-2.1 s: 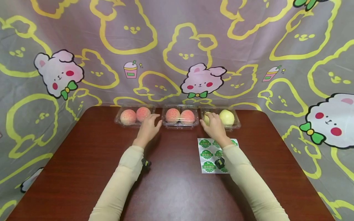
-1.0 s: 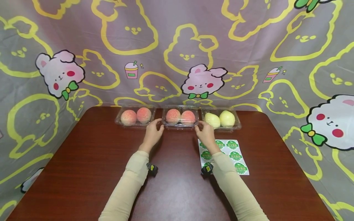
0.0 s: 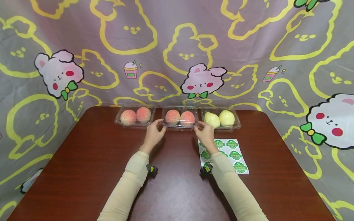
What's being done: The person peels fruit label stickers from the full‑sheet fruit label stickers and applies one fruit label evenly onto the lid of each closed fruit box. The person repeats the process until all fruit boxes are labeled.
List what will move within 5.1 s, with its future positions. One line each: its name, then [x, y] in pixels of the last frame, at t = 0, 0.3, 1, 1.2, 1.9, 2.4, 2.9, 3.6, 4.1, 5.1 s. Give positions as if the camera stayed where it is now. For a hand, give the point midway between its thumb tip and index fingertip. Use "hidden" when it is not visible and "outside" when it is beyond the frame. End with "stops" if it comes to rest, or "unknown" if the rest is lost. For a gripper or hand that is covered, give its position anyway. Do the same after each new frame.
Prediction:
clear plastic box of two peaches: [180, 118] [180, 119] [180, 122] [180, 122] [180, 123] [180, 125] [179, 127] [180, 129] [180, 129] [180, 135]
left hand: [164, 124] [163, 125] [159, 125] [159, 125] [160, 125] [160, 128] [159, 130] [158, 130] [158, 130] [158, 137]
right hand: [196, 125] [197, 126] [199, 128] [199, 128] [198, 128] [198, 131] [198, 134] [200, 133] [200, 133] [201, 141]

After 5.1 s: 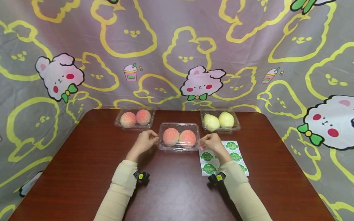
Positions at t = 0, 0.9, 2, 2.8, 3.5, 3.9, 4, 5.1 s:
right hand: [200, 142] [200, 142] [200, 144] [210, 140] [223, 138] [231, 141] [232, 141] [235, 148]

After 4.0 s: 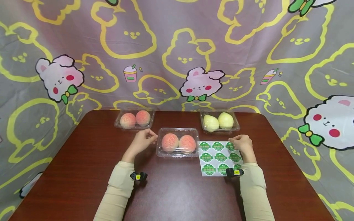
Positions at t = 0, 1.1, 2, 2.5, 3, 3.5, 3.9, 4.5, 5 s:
white sheet of green label stickers: [223, 158] [223, 158] [222, 159] [225, 156] [225, 154] [225, 151] [225, 148] [228, 139] [228, 130]
round green fruit label sticker: [205, 146] [205, 146] [205, 147] [208, 144] [208, 143] [208, 139] [208, 137] [211, 128] [211, 119]
left hand: [156, 137] [155, 137] [155, 137] [155, 137] [156, 137] [156, 136] [158, 136] [162, 133] [167, 131]
right hand: [231, 142] [234, 149] [233, 150] [237, 147] [237, 142] [239, 138] [240, 135] [245, 130] [247, 123]

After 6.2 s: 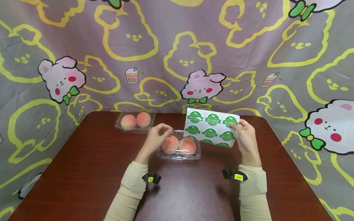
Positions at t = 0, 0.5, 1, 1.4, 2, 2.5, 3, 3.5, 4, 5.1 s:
white sheet of green label stickers: [211, 128] [206, 129] [201, 131] [198, 130] [197, 129] [196, 130] [194, 131] [193, 131] stops
round green fruit label sticker: [195, 117] [189, 119] [183, 122] [181, 121] [180, 120] [178, 122] [176, 123] [175, 125] stops
left hand: [171, 131] [174, 129] [176, 131] [174, 130] [173, 129] [169, 122] [170, 121] [171, 122] [170, 123] [167, 123]
right hand: [231, 122] [225, 123] [219, 124] [216, 124] [214, 125] [213, 125] [210, 125] [209, 126] stops

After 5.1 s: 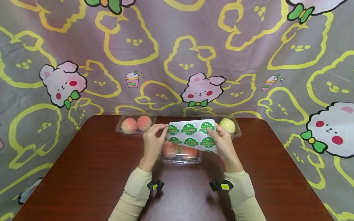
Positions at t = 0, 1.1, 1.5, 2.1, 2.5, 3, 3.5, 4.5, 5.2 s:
white sheet of green label stickers: [191, 134] [196, 136] [197, 135] [198, 135] [199, 135] [200, 135] [204, 133] [214, 132] [226, 136]
round green fruit label sticker: [173, 130] [179, 132] [180, 131] [181, 131] [182, 131] [181, 132] [175, 128] [174, 130] [172, 130]
left hand: [167, 126] [173, 131] [174, 131] [175, 132] [175, 133] [176, 133] [172, 130] [169, 130] [167, 130]
right hand: [207, 129] [213, 128] [213, 128] [215, 127] [215, 128] [217, 127] [222, 125] [232, 124] [244, 129]

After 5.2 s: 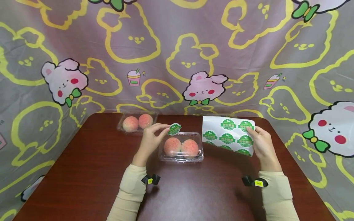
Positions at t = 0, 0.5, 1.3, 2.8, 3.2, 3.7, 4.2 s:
white sheet of green label stickers: [228, 135] [233, 145] hidden [228, 156] stops
right hand: [246, 128] [250, 136] unknown

